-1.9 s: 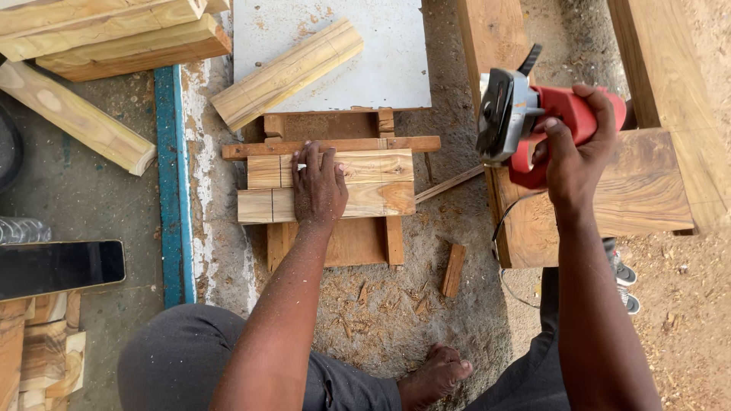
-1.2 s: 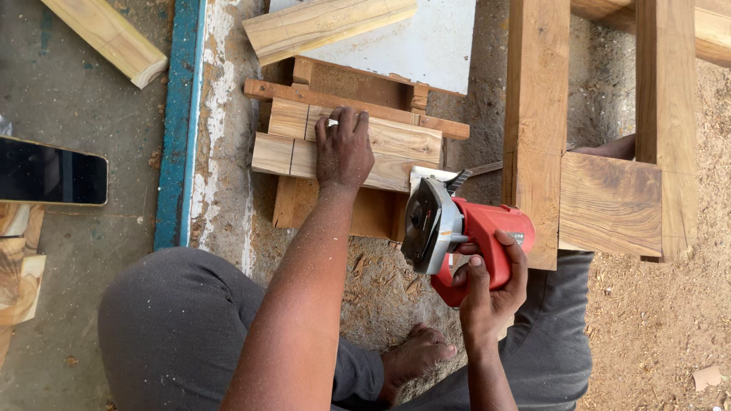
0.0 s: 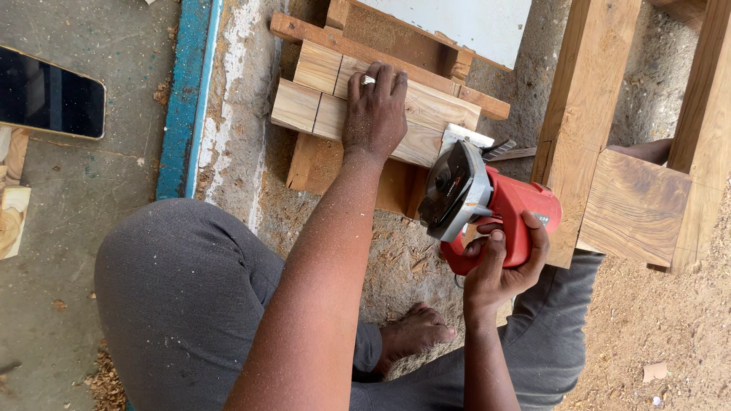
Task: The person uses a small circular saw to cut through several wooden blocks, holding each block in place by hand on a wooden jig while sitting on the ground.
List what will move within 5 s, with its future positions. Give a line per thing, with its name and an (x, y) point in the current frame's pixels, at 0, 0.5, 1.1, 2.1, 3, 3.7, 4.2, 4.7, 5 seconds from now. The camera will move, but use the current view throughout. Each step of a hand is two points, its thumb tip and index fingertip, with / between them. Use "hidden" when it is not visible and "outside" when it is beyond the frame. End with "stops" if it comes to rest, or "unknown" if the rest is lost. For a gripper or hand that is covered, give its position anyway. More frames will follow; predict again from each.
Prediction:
red handheld circular saw: (488, 203) (491, 193) (491, 181) (492, 158) (496, 125) (602, 100) (655, 137) (652, 145) (657, 141)
orange-toned wooden block: (387, 90) (388, 90) (387, 89) (384, 91) (380, 90) (378, 94) (388, 90) (386, 114) (390, 115)
pale wooden block with dark streak: (369, 126) (370, 125) (368, 124) (365, 125) (362, 125) (360, 129) (368, 128) (368, 150) (370, 153)
left hand: (396, 99)/(397, 70) (397, 99)/(397, 71) (395, 97)/(395, 69) (391, 96)/(394, 70) (391, 98)/(393, 72) (385, 100)/(388, 72) (391, 103)/(395, 72) (387, 121)/(392, 90) (390, 202)/(408, 109)
right hand: (499, 230)/(526, 214) (503, 219)/(528, 203) (505, 207)/(531, 189) (510, 185)/(537, 165) (521, 147)/(546, 128) (648, 119)/(684, 93) (669, 148)/(696, 132) (657, 144)/(693, 128) (663, 143)/(696, 124)

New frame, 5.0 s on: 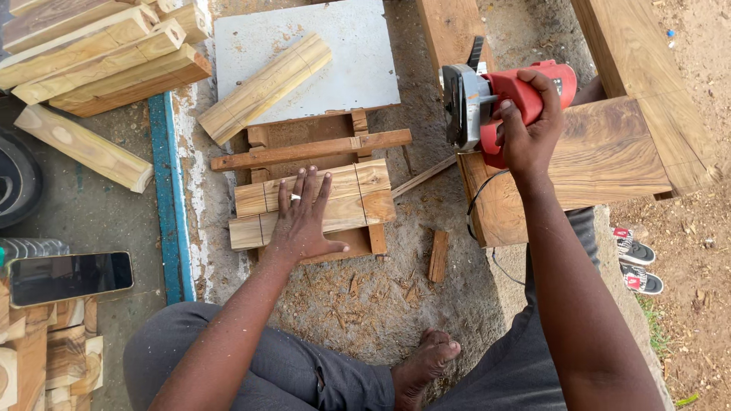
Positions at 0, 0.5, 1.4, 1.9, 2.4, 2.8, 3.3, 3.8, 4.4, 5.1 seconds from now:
red handheld circular saw: (505, 105) (505, 105) (503, 102) (501, 102) (497, 98) (496, 99) (496, 100) (494, 98) (490, 100) (420, 207)
orange-toned wooden block: (312, 188) (319, 212) (315, 195) (313, 192) (311, 169) (309, 170) (309, 170) (308, 169) (306, 173) (302, 173)
pale wooden block with dark streak: (312, 220) (315, 239) (322, 230) (322, 224) (317, 199) (318, 201) (316, 201) (315, 200) (314, 203) (309, 202)
left hand: (348, 250)/(323, 178) (318, 255)/(330, 180) (347, 202)/(325, 192) (348, 244)/(329, 179) (346, 220)/(327, 157) (340, 219)/(330, 177) (341, 219)/(325, 180) (337, 223)/(327, 172) (336, 223)/(326, 169) (336, 227)/(325, 157)
right hand: (511, 104)/(521, 78) (511, 105)/(521, 79) (514, 101)/(525, 80) (514, 101)/(521, 78) (511, 99)/(520, 77) (511, 97)/(520, 75) (512, 100)/(520, 76) (513, 99)/(520, 74) (509, 98)/(516, 74) (441, 213)/(453, 183)

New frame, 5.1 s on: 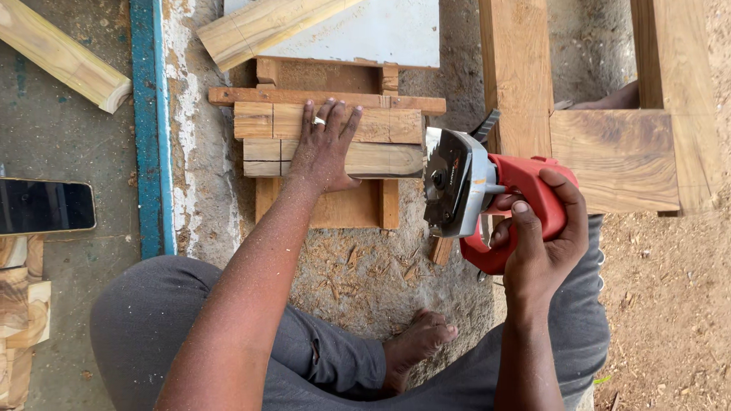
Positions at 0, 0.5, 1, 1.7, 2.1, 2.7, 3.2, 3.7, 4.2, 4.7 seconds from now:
red handheld circular saw: (495, 194) (502, 208) (495, 206) (479, 208) (444, 207) (431, 197) (428, 185) (426, 171) (426, 165) (424, 155)
right hand: (520, 206)/(543, 176) (524, 219)/(545, 191) (515, 216)/(535, 186) (491, 221)/(511, 193) (454, 231)/(471, 206) (446, 224)/(465, 199) (445, 211)/(464, 187) (446, 196)/(463, 174) (445, 188)/(462, 166) (444, 176)/(461, 154)

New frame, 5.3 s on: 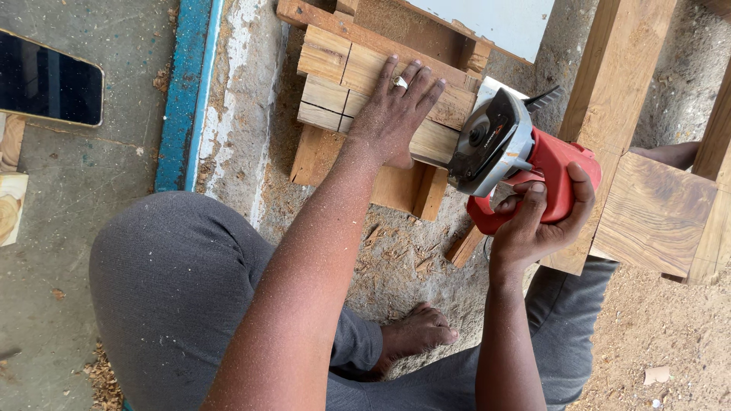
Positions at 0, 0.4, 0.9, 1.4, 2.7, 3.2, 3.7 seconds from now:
red handheld circular saw: (520, 154) (520, 148) (525, 132) (533, 97) (619, 122) hidden hidden
orange-toned wooden block: (397, 81) (397, 81) (397, 82) (394, 77) (410, 119) (422, 149) (435, 148)
pale wooden block with dark streak: (392, 126) (392, 125) (391, 126) (389, 123) (404, 159) (417, 188) (427, 179)
left hand: (400, 162)/(440, 80) (400, 162)/(440, 80) (402, 161)/(439, 78) (402, 161)/(438, 75) (409, 192)/(429, 101) (415, 214)/(446, 140) (430, 196)/(451, 148)
right hand: (539, 186)/(565, 172) (541, 179)/(567, 163) (550, 162)/(580, 138) (563, 113)/(594, 88) (614, 118)/(639, 102) unknown

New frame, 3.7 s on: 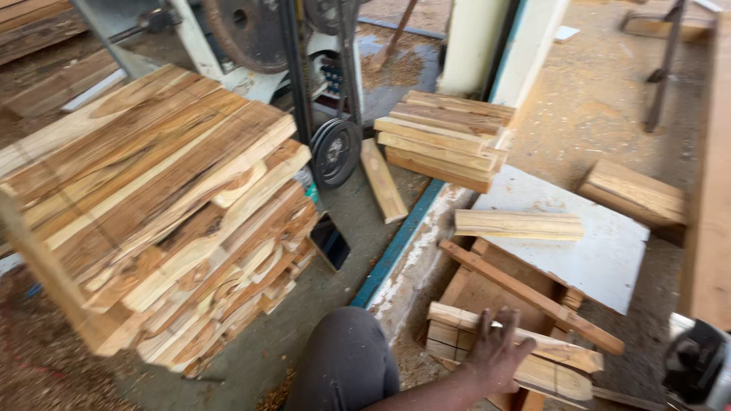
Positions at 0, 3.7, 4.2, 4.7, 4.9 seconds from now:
orange-toned wooden block: (514, 337) (203, 74) (225, 69) stops
pale wooden block with dark streak: (509, 364) (171, 97) (181, 93) stops
left hand: (514, 385)/(527, 337) (218, 111)/(174, 101) (277, 146)/(233, 117) (422, 345)/(417, 307) (510, 370)/(496, 337)

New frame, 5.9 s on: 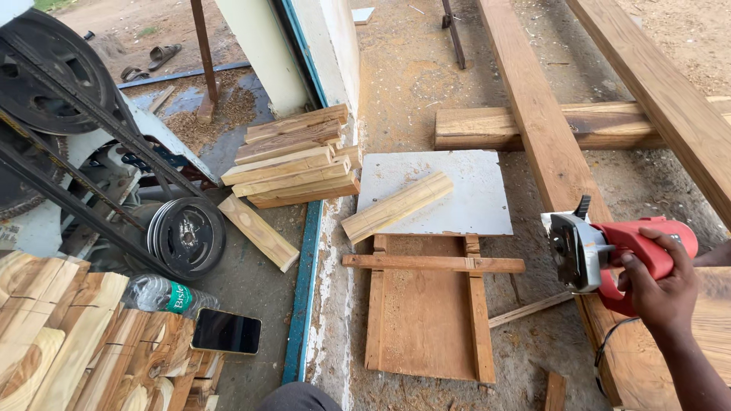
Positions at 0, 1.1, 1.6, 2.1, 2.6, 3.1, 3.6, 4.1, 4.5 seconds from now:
red handheld circular saw: (617, 253) (609, 254) (634, 254) (636, 245) (635, 250) (628, 245) (625, 239) stops
pale wooden block with swirled grain: (258, 233) (310, 267) (339, 292) (430, 333) (425, 282) (430, 269) stops
yellowish straight-grained wooden block: (397, 207) (397, 207) (397, 207) (397, 207) (397, 207) (397, 207) (409, 194) (433, 258) (434, 293)
left hand: (420, 329)/(405, 319) (343, 294)/(331, 294) (335, 330)/(358, 313) (465, 381)/(478, 341) (447, 288)/(451, 298) (442, 271)/(449, 294) (408, 215)/(386, 176) (415, 286)/(404, 247) (424, 320)/(425, 280)
right hand: (627, 256)/(640, 239) (639, 255)/(625, 264) (641, 254)/(655, 242) (644, 244)/(659, 223) (640, 251)/(656, 227) (640, 248)/(657, 225) (640, 245)/(656, 220) (632, 242)/(648, 217) (634, 242)/(648, 218)

